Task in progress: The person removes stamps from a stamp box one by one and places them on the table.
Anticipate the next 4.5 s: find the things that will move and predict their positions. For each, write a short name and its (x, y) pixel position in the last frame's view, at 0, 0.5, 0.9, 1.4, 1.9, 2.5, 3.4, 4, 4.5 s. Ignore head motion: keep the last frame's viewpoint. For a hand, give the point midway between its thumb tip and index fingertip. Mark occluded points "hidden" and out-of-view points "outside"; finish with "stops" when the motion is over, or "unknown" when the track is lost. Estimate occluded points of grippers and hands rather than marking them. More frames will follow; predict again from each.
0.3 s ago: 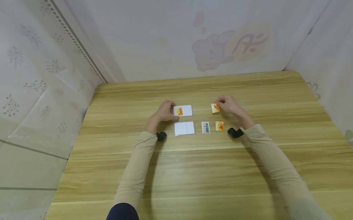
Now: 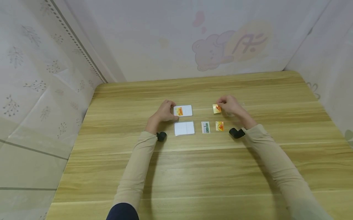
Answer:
right hand: (214, 104) (214, 105) (215, 106) (215, 106) (216, 106) (211, 104) (197, 104) (189, 104) (183, 106)

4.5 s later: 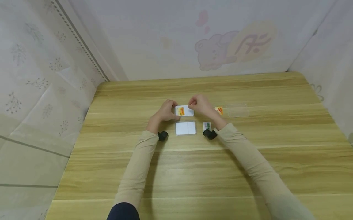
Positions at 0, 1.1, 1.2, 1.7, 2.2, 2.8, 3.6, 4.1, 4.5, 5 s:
yellow and orange stamp: (181, 111) (180, 111) (181, 111) (181, 111) (180, 111) (180, 111) (183, 109) (184, 108) (185, 108) (188, 108)
right hand: (185, 106) (178, 109) (177, 109) (178, 110) (178, 109) (178, 109) (181, 106) (182, 105) (183, 104) (186, 104)

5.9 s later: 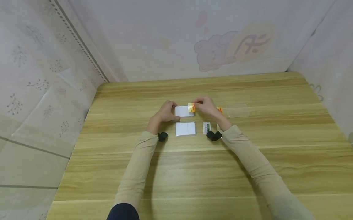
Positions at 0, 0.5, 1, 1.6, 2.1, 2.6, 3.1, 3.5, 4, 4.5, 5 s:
yellow and orange stamp: (191, 108) (195, 107) (197, 107) (199, 107) (202, 109) (204, 111) stops
right hand: (189, 104) (192, 104) (195, 104) (197, 104) (200, 105) (202, 107) (202, 108) (202, 108) (202, 108) (203, 107) (207, 105)

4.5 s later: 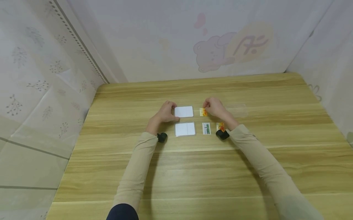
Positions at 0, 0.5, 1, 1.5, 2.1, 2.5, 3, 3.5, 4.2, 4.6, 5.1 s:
left hand: (174, 113) (175, 112) (185, 107) (196, 106) (210, 107) (220, 109) (226, 111) (227, 111) (228, 111) (228, 111) (226, 110)
right hand: (202, 108) (206, 106) (214, 106) (223, 107) (231, 109) (236, 109) (240, 110) (240, 110) (240, 111) (240, 111) (237, 109)

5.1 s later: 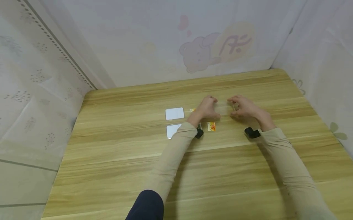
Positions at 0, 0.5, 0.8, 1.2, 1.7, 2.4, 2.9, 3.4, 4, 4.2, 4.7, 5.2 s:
clear plastic box lid: (223, 108) (218, 107) (214, 107) (210, 107) (203, 107) (193, 108) (187, 109) (180, 110) (176, 112) stops
left hand: (215, 108) (209, 108) (206, 108) (201, 109) (194, 108) (184, 109) (178, 110) (172, 112) (166, 114) stops
right hand: (226, 107) (221, 107) (217, 107) (213, 107) (206, 106) (196, 107) (189, 109) (183, 110) (177, 112) stops

